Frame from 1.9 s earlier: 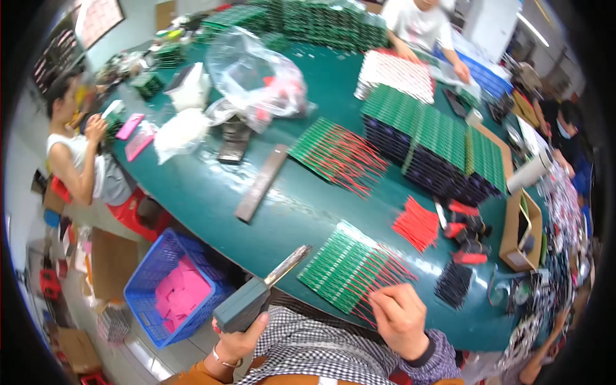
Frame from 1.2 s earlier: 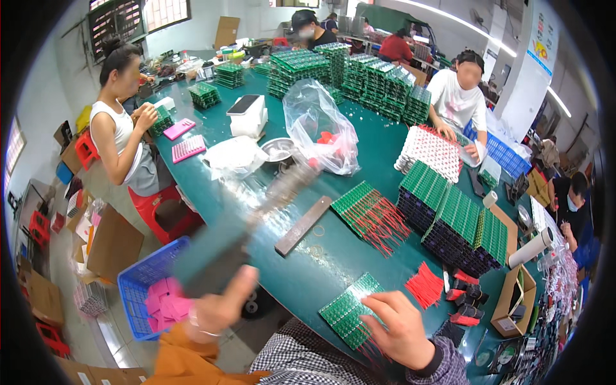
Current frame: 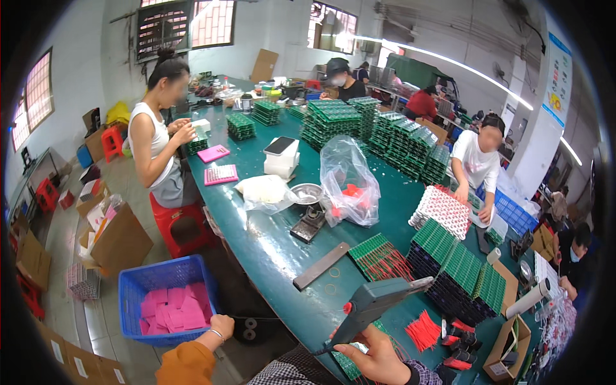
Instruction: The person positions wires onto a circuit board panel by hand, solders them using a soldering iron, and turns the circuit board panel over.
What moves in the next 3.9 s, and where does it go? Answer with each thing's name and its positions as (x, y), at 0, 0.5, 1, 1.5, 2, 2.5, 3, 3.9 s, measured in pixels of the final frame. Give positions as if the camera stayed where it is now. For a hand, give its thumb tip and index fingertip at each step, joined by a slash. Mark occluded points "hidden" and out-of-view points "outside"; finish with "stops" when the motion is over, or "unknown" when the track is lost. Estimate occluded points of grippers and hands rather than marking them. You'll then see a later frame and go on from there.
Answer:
grey-green soldering gun: (378, 297) (383, 292) (381, 292) (342, 305) (295, 312) (288, 314) (278, 316) (283, 313)
thin silver solder wire: (274, 319) (248, 257) (239, 271) hidden hidden hidden hidden hidden
left hand: (229, 326)/(227, 327) (175, 265)/(173, 266) (185, 284)/(184, 284) (313, 358)/(325, 336) (299, 332)/(305, 313) (291, 334)/(297, 313) (282, 340)/(287, 315) (286, 338)/(293, 313)
right hand: (336, 347)/(343, 335) (342, 343)/(346, 331) (341, 346)/(344, 333) (321, 351)/(330, 342) outside outside outside outside

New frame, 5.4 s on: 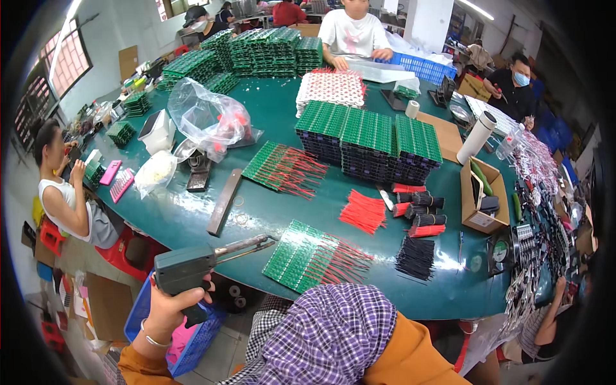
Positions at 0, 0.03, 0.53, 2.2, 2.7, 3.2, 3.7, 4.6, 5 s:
grey-green soldering gun: (190, 267) (188, 267) (193, 276) (199, 245) (171, 247) (172, 262) (210, 254) (214, 293) (234, 332)
left hand: (203, 294)/(199, 262) (202, 294)/(198, 262) (206, 302)/(203, 270) (206, 266)/(207, 244) (181, 269)/(182, 246) (180, 284)/(189, 263) (215, 274)/(222, 255) (231, 314)/(227, 292) (248, 343)/(240, 329)

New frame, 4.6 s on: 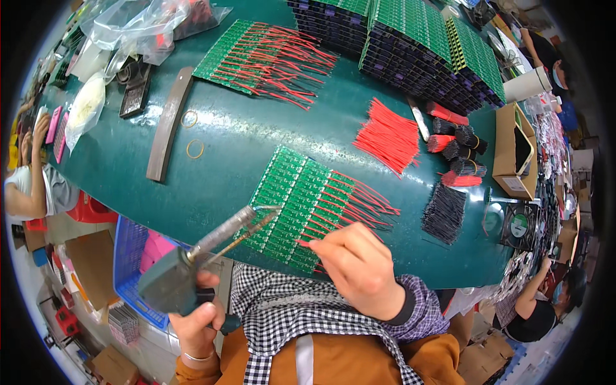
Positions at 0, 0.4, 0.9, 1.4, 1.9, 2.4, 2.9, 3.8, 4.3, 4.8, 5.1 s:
grey-green soldering gun: (175, 275) (214, 312) (228, 315) (232, 317) (219, 314) (235, 294) (217, 253) (198, 183) (201, 190) (205, 190) (214, 179)
left hand: (204, 306)/(193, 265) (234, 324)/(221, 307) (246, 324)/(235, 311) (248, 324)/(238, 311) (240, 325)/(232, 316) (253, 308)/(242, 295) (241, 269)/(226, 251) (229, 202)/(219, 188) (230, 209)/(222, 194) (232, 209)/(225, 194) (244, 200)/(238, 183)
right hand: (323, 253)/(318, 242) (319, 261)/(313, 250) (325, 263)/(316, 250) (324, 264)/(315, 253) (322, 262)/(313, 250) (323, 255)/(316, 249) (326, 251)/(322, 250) outside outside outside (142, 373)/(138, 365)

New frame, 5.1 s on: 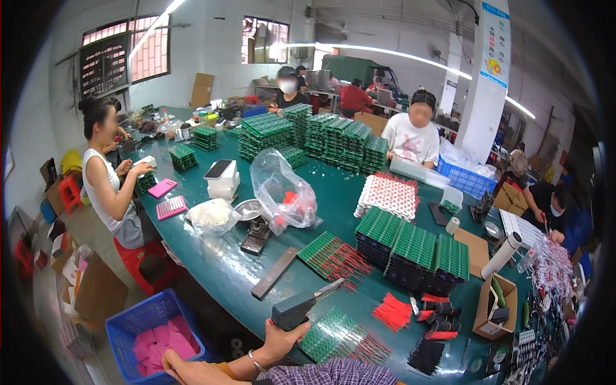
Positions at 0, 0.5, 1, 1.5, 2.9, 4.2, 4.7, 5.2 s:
grey-green soldering gun: (296, 308) (303, 310) (299, 313) (282, 309) (235, 384) outside outside outside
left hand: (309, 323)/(307, 315) (316, 324)/(314, 317) (314, 329)/(311, 320) (296, 327)/(290, 315) outside/(245, 384) outside outside outside
right hand: (168, 371)/(171, 366) outside outside unknown

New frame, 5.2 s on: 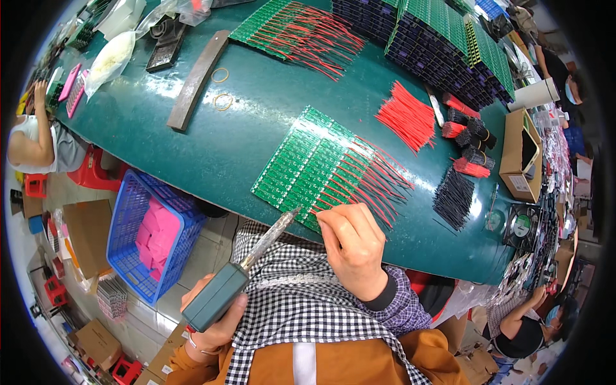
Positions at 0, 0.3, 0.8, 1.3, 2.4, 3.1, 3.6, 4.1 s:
grey-green soldering gun: (221, 292) (225, 292) (231, 288) (219, 293) (202, 269) (220, 292) (231, 293) (231, 293)
short red wire: (314, 214) (312, 218) (311, 217) (311, 216) (340, 229) hidden hidden hidden
left hand: (241, 302)/(231, 285) (243, 300)/(234, 284) (248, 297)/(240, 283) (240, 300)/(232, 287) (227, 279)/(212, 258) (242, 302)/(233, 289) (248, 301)/(239, 289) (248, 301)/(240, 289)
right hand: (323, 221)/(324, 216) (320, 226)/(322, 219) (321, 226)/(320, 218) (322, 224)/(320, 217) (415, 110)/(417, 108) (319, 228)/(322, 228) stops

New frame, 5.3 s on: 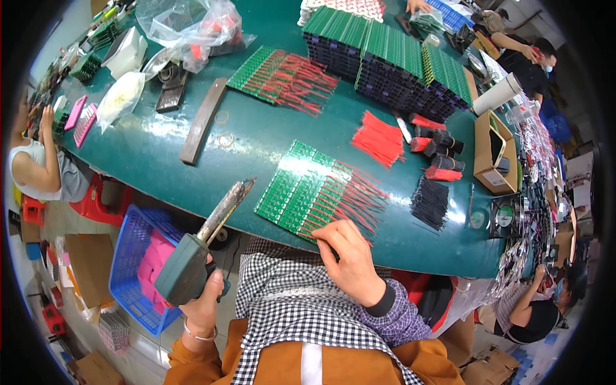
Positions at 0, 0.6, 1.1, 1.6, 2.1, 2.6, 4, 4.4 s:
grey-green soldering gun: (187, 263) (211, 225) (195, 235) (185, 202) (190, 198) (218, 214) (225, 211) (246, 228)
short black wire: hidden hidden hidden hidden hidden (425, 193) (341, 168) (335, 172)
left hand: (216, 275)/(203, 256) (234, 240)/(222, 225) (227, 243)/(211, 222) (216, 215)/(208, 198) (221, 213)/(209, 193) (248, 231)/(232, 209) (250, 233)/(239, 209) (264, 243)/(259, 224)
right hand: (321, 245)/(318, 236) outside outside (431, 197)/(433, 192) (427, 198)/(428, 188) (432, 201)/(435, 196) (359, 185)/(353, 168) (348, 192)/(342, 174)

